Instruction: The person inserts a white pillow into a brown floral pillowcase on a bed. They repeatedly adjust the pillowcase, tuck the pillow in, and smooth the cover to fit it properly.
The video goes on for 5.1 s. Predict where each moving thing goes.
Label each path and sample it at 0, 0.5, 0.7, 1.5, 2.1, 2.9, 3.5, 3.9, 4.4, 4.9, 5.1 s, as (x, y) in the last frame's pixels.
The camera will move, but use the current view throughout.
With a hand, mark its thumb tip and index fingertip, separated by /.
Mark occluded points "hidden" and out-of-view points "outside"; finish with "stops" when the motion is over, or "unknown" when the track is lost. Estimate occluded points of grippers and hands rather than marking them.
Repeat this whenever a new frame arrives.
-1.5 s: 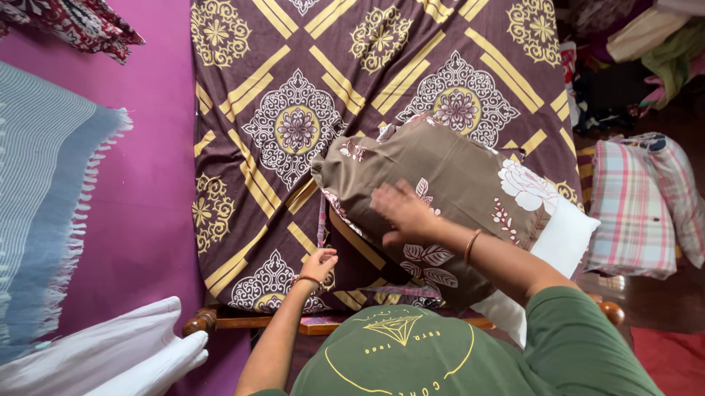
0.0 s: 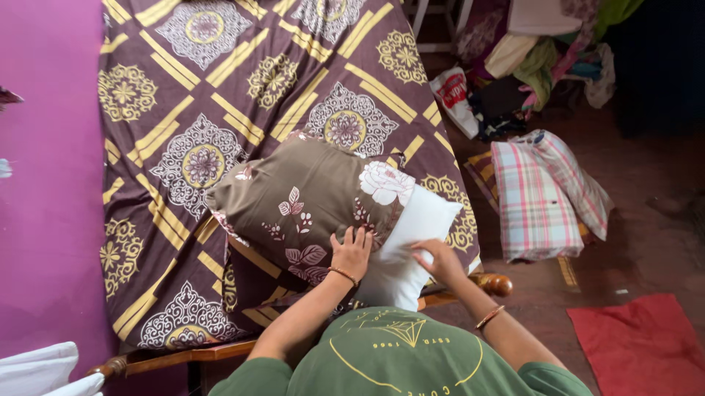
white pillow: (410, 244) (419, 221) (426, 221) (429, 224) (382, 277) (347, 260) (373, 261) (366, 246) (376, 255) (397, 248) (416, 245)
brown floral pillowcase: (308, 204) (316, 197) (320, 206) (328, 206) (312, 188) (281, 179) (306, 177) (314, 172) (326, 175) (345, 172) (354, 160)
left hand: (367, 248)/(368, 230) (366, 242)/(364, 244) (386, 247)/(384, 246) (292, 290)/(293, 287) (315, 271)/(291, 239) (330, 186)/(327, 173) (374, 203)/(372, 204) (313, 217)/(300, 201) (292, 231)/(287, 228) (314, 221)/(313, 215) (339, 213)/(339, 207)
right hand: (414, 257)/(415, 249) (356, 271)/(353, 253) (350, 268)/(347, 253) (351, 259)/(353, 245) (384, 203)/(386, 191) (351, 243)/(361, 207) (371, 226)/(383, 216) (386, 222)/(391, 219) (408, 221)/(411, 231) (358, 257)/(365, 241) (349, 243)/(366, 224)

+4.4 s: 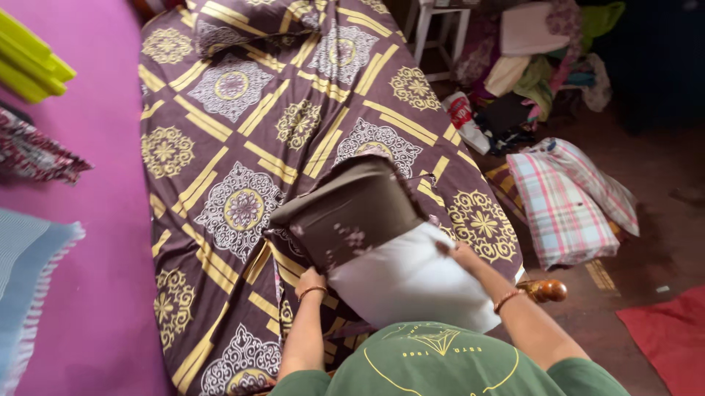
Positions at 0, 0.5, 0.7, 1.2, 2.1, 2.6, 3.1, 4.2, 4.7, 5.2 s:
white pillow: (408, 280) (428, 270) (446, 264) (452, 265) (425, 256) (420, 259) (412, 261) (399, 273) (421, 270) (446, 255)
brown floral pillowcase: (347, 209) (364, 204) (372, 191) (360, 213) (327, 214) (324, 224) (313, 227) (334, 215) (351, 223) (351, 221)
left hand: (322, 268)/(315, 266) (341, 255)/(338, 250) (366, 244)/(364, 239) (384, 272)/(376, 279) (344, 247)/(338, 241) (327, 261)/(324, 256) (350, 219)/(347, 217) (306, 273)/(298, 263) (352, 293)/(348, 297) (361, 282)/(357, 287)
right hand: (433, 242)/(437, 251) (393, 284)/(398, 266) (381, 271)/(395, 251) (393, 254)/(401, 254) (403, 252)/(407, 223) (377, 275)/(371, 238) (380, 256)/(381, 223) (414, 234)/(412, 215) (436, 230)/(445, 211) (377, 289)/(379, 255)

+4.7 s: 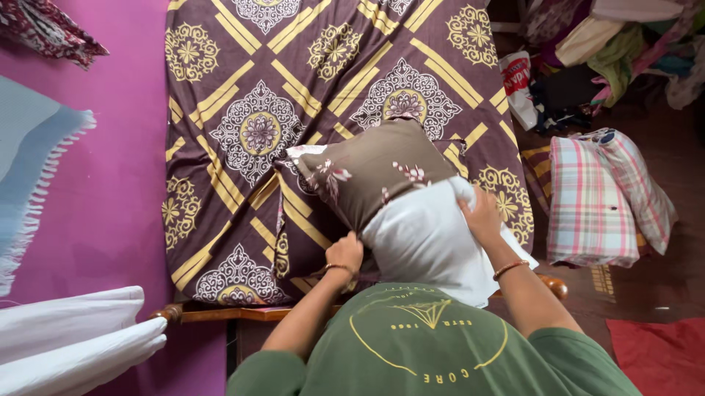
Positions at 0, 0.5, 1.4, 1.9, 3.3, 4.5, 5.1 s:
white pillow: (432, 236) (461, 228) (447, 225) (434, 217) (441, 232) (425, 220) (470, 212)
brown floral pillowcase: (374, 171) (375, 169) (354, 171) (353, 170) (352, 168) (341, 166) (358, 187)
left hand: (357, 240)/(352, 242) (368, 231)/(363, 235) (373, 242)/(373, 248) (364, 269)/(367, 268) (340, 237)/(341, 235) (376, 205)/(368, 191) (425, 258)/(421, 241)
right hand: (460, 201)/(475, 185) (383, 243)/(394, 211) (403, 241)/(400, 220) (457, 177)/(462, 178) (394, 281)/(393, 270) (413, 238)/(410, 235) (390, 231)/(384, 219)

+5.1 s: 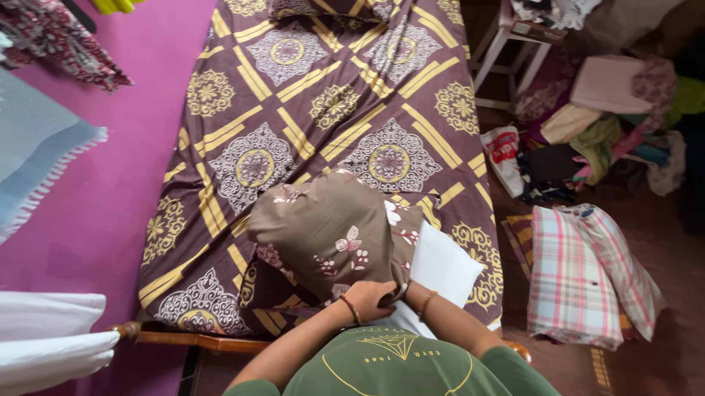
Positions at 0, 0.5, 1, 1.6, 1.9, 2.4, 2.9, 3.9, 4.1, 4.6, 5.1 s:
white pillow: (438, 270) (433, 283) (425, 293) (425, 304) (428, 308) (438, 302) (440, 311) (373, 258) (376, 260) (391, 280) (386, 277)
brown floral pillowcase: (336, 233) (342, 238) (340, 242) (350, 244) (348, 246) (352, 239) (351, 234) (296, 211) (294, 206) (293, 221) (298, 229)
left hand: (391, 309)/(390, 292) (325, 298)/(321, 295) (337, 288)/(323, 293) (343, 321)/(330, 323) (338, 332)/(330, 323) (390, 300)/(370, 272) (388, 308)/(390, 304) (335, 231)/(303, 224) (332, 237)/(328, 240) (346, 261)/(349, 269) (276, 214)/(273, 213)
right hand: (361, 278)/(357, 266) (459, 234)/(472, 231) (406, 237)/(413, 233) (458, 254)/(465, 251) (441, 240)/(437, 244) (429, 234)/(421, 224) (457, 234)/(446, 223) (359, 287)/(348, 269) (346, 262)/(344, 245) (355, 265)/(353, 236) (347, 272)/(338, 249)

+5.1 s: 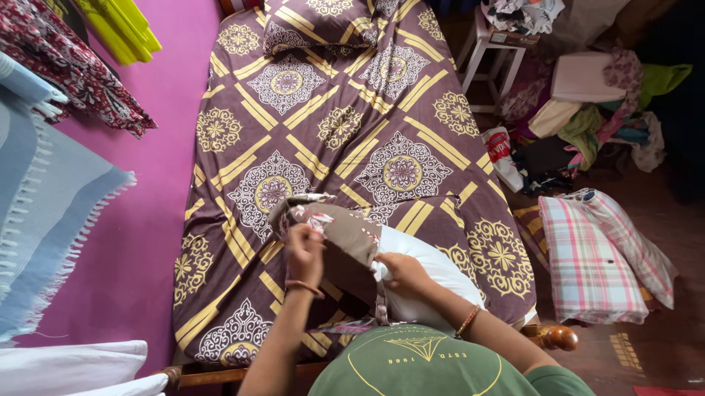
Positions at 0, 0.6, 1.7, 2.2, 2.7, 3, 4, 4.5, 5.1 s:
white pillow: (430, 277) (423, 278) (426, 279) (423, 272) (429, 274) (441, 282) (440, 275) (420, 277) (412, 281)
brown floral pillowcase: (336, 244) (324, 245) (334, 250) (329, 252) (320, 250) (334, 247) (337, 245) (325, 242) (314, 250)
left hand: (316, 231)/(313, 231) (273, 219)/(268, 225) (292, 210)/(289, 212) (306, 238)/(284, 231) (265, 243)/(247, 229) (237, 252)/(211, 249) (402, 286)/(401, 287) (381, 271)/(369, 263) (361, 251)/(338, 250)
right hand: (387, 280)/(376, 259) (377, 292)/(371, 270) (379, 293)/(371, 274) (371, 300)/(369, 281) (379, 295)/(377, 275) (390, 285)/(393, 262) (396, 273)/(392, 256) (414, 269)/(412, 258) (447, 252)/(449, 264)

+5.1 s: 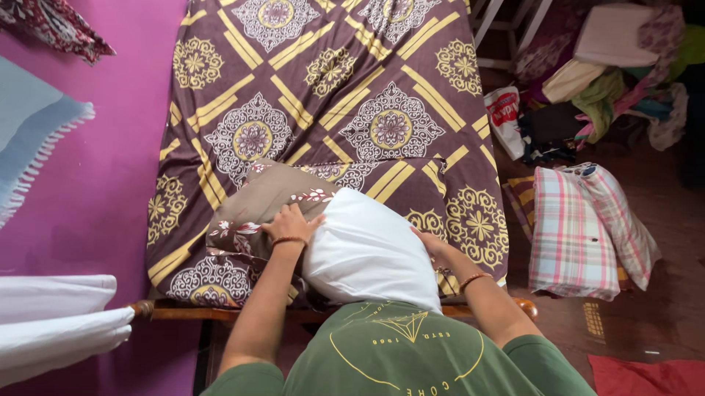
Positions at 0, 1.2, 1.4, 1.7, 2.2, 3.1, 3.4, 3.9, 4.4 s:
white pillow: (369, 251) (403, 248) (404, 249) (401, 252) (407, 261) (413, 262) (403, 259) (382, 239) (406, 232)
brown floral pillowcase: (270, 209) (315, 195) (315, 198) (307, 199) (316, 205) (316, 208) (326, 193) (331, 145) (334, 173)
left hand: (319, 216)/(297, 211) (337, 247)/(335, 228) (339, 247)/(336, 232) (346, 238)/(348, 221) (383, 186)/(381, 184) (397, 213)/(398, 208) (330, 237)/(333, 222) (296, 226)/(278, 210) (318, 238)/(322, 245)
right hand: (410, 227)/(412, 238) (437, 233)/(469, 216) (413, 217)/(434, 201) (403, 205)/(418, 199) (378, 232)/(383, 216) (385, 237)/(385, 231) (415, 216)/(407, 206) (432, 185)/(431, 179) (337, 256)/(351, 243)

